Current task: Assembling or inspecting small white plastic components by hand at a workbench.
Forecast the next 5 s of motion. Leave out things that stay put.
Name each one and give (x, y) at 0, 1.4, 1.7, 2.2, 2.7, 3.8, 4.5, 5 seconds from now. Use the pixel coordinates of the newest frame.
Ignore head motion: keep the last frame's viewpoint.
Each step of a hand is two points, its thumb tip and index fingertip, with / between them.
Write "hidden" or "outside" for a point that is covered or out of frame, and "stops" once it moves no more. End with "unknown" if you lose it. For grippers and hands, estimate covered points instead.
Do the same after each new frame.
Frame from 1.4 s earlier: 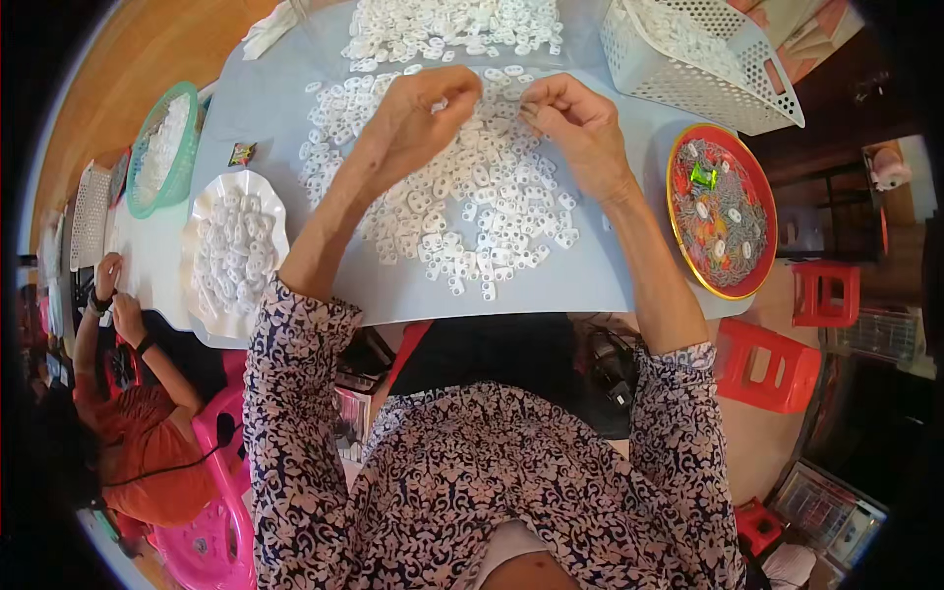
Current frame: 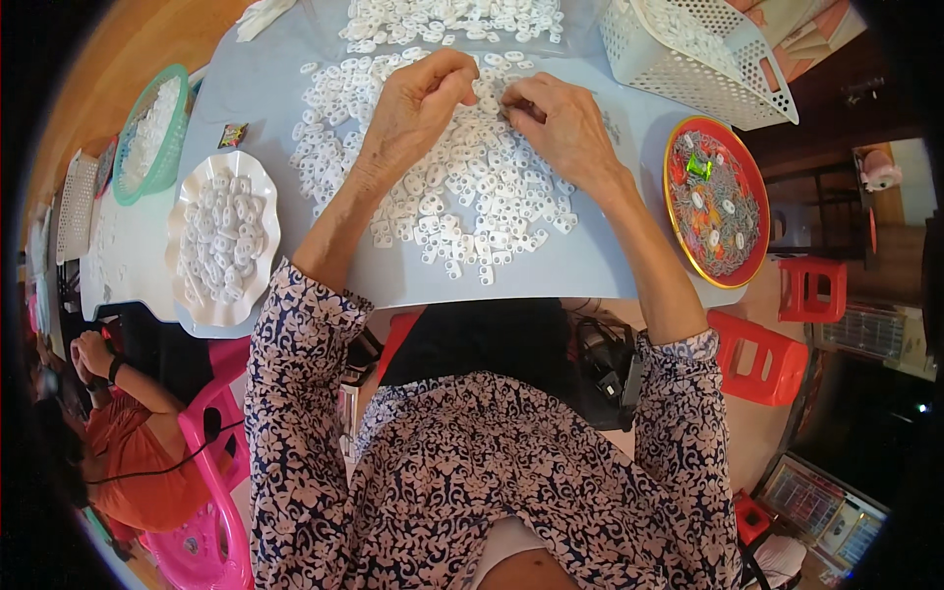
left hand: (464, 75)/(475, 79) (456, 73)/(458, 73) (461, 81)/(476, 88) (459, 76)/(472, 79) (465, 79)/(474, 88) (465, 77)/(478, 83) (483, 107)/(492, 120) (482, 97)/(492, 108)
right hand: (514, 115)/(513, 103) (490, 92)/(488, 87) (493, 77)/(484, 84) (503, 102)/(498, 94) (511, 120)/(506, 106) (542, 82)/(542, 84) (557, 80)/(554, 71) (528, 96)/(534, 98)

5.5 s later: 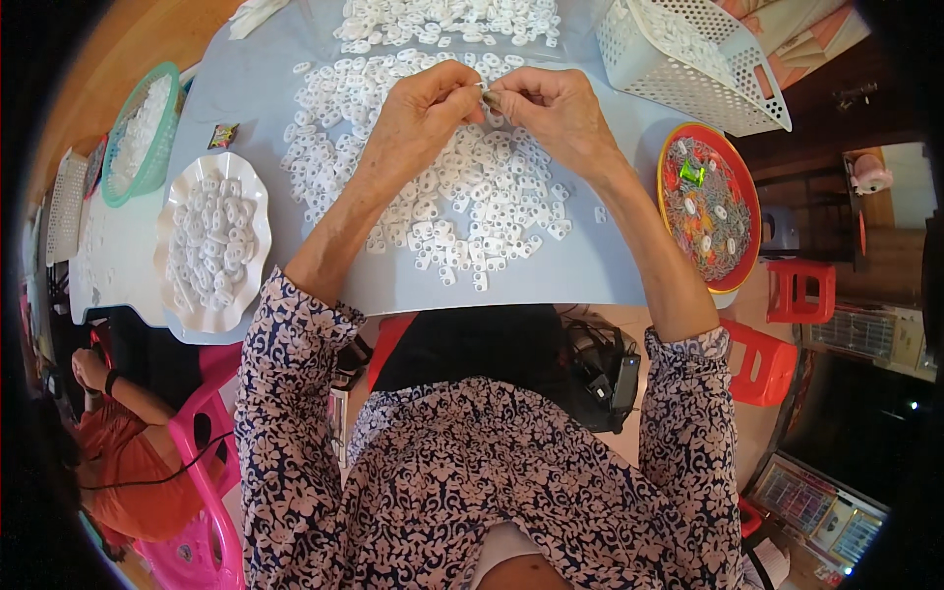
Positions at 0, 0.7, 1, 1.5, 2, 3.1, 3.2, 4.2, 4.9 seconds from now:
small white plastic piece: (482, 90) (482, 86) (484, 83) (482, 80) (463, 70) (488, 94) (488, 95) (496, 106) (495, 105)
left hand: (472, 92)/(483, 93) (469, 82)/(483, 112) (470, 84)/(482, 99) (475, 89)/(488, 102) (459, 79)/(471, 97) (478, 104)/(486, 118) (479, 104)/(487, 118) (494, 119)/(496, 128) (489, 115)/(486, 132)
right hand: (499, 99)/(493, 101) (499, 89)/(495, 78) (506, 90)/(495, 82) (514, 87)/(512, 98) (513, 123)/(512, 121) (512, 94)/(502, 86) (512, 94)/(502, 85) (513, 102)/(505, 99) (518, 95)/(507, 103)

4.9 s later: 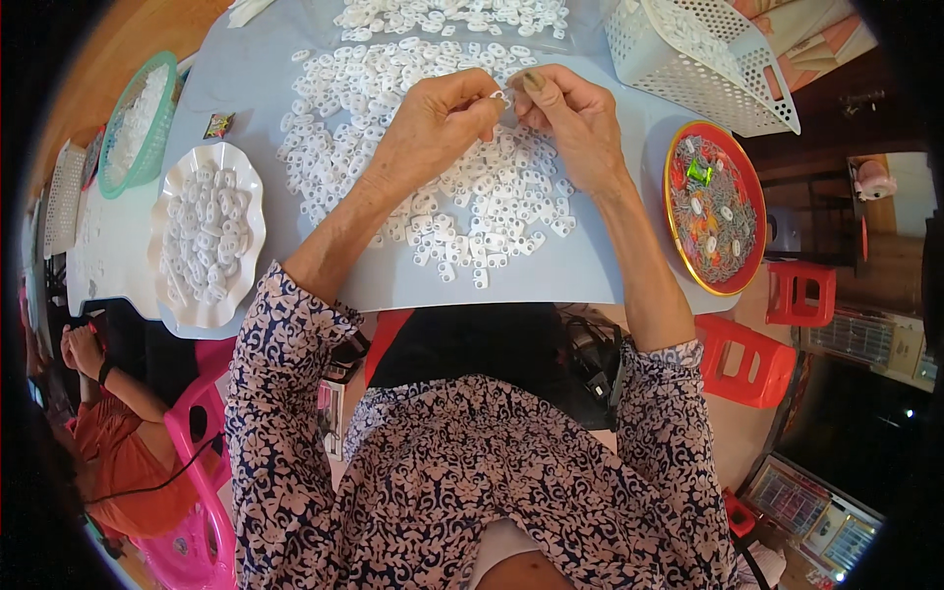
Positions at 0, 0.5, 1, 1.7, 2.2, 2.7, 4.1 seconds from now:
small white plastic piece: (499, 96) (501, 87) (523, 76) (531, 74) (541, 67) (509, 79) (508, 83)
left hand: (492, 106)/(489, 123) (499, 98)/(501, 115) (456, 62)/(458, 66) (489, 89)/(494, 85) (491, 73)/(504, 88) (483, 64)/(502, 82) (487, 76)/(486, 106)
right hand: (523, 85)/(512, 93) (515, 83)/(511, 94) (530, 75)/(521, 82) (540, 73)/(527, 77) (553, 66)/(534, 63) (515, 93)/(517, 78) (503, 104)/(508, 69)

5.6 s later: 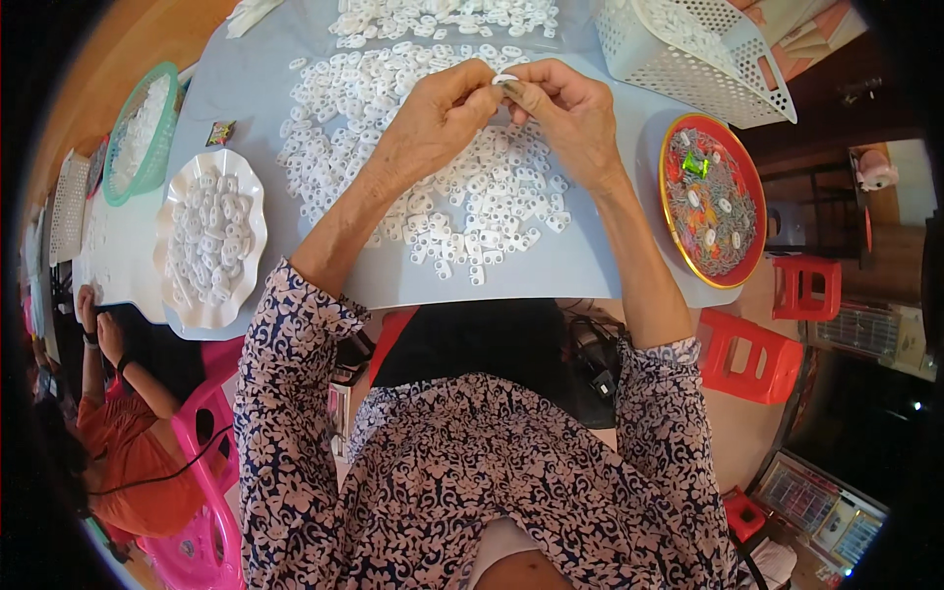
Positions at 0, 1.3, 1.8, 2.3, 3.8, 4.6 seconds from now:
small white plastic piece: hidden hidden (485, 74) (485, 81) (479, 72) (512, 97)
left hand: (489, 90)/(483, 110) (449, 61)/(459, 72) (475, 80)/(483, 91) (479, 90)/(488, 94) (474, 76)/(488, 86) (501, 105)/(510, 122)
right hand: (511, 83)/(501, 82) (484, 105)/(477, 93) (502, 77)/(492, 78) (499, 87)/(496, 85) (566, 114)/(569, 116) (523, 106)/(519, 103)

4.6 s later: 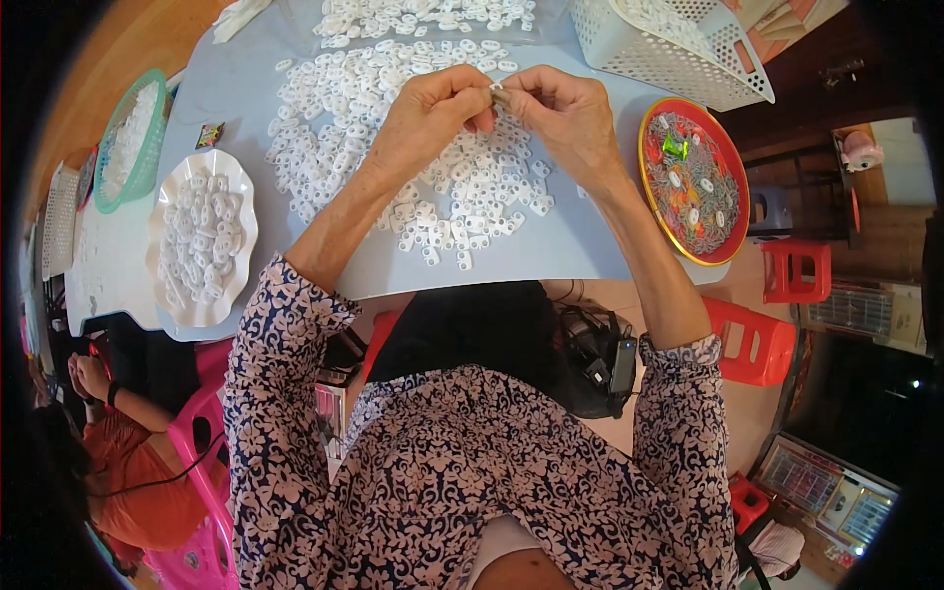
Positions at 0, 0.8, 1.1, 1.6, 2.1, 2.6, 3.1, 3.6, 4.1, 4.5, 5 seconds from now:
small white plastic piece: (496, 88) (488, 103) (488, 95) (489, 81) (480, 75) (488, 82) (494, 90) stops
right hand: (506, 97)/(503, 94) (507, 105)/(495, 89) (507, 98)/(501, 88) (513, 83)/(506, 91) (562, 145)/(560, 141) (561, 147)/(561, 144) (528, 89)/(520, 88) (515, 85)/(508, 74) (515, 84)/(512, 72) (513, 82)/(512, 68) (505, 84)/(506, 70)

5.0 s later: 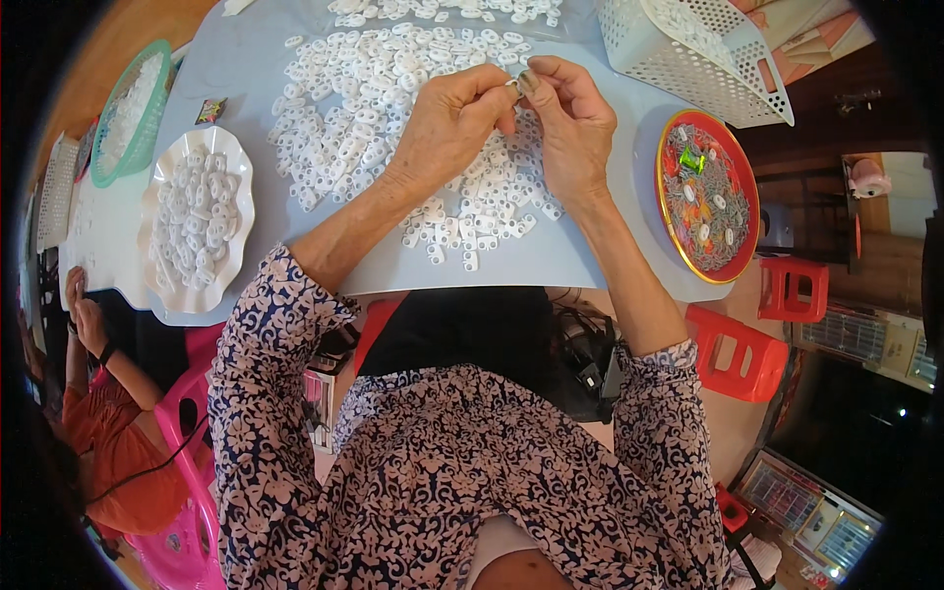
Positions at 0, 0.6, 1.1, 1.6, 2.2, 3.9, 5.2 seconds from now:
small white plastic piece: (515, 83) (518, 84) (516, 81) (519, 79) (517, 81) (529, 80) (494, 99)
white oval plastic cover: hidden hidden hidden hidden hidden (513, 111) (476, 78)
left hand: (507, 94)/(512, 114) (516, 95)/(516, 116) (514, 90)/(516, 113) (513, 88)/(517, 110) (494, 97)/(484, 117) (504, 115)/(513, 118) (470, 64)/(482, 64)
right hand: (529, 79)/(530, 64) (533, 78)/(524, 87) (534, 77)/(525, 80) (533, 79)/(524, 83) (528, 81)/(519, 79) (538, 80)/(525, 74) (504, 99)/(504, 80)

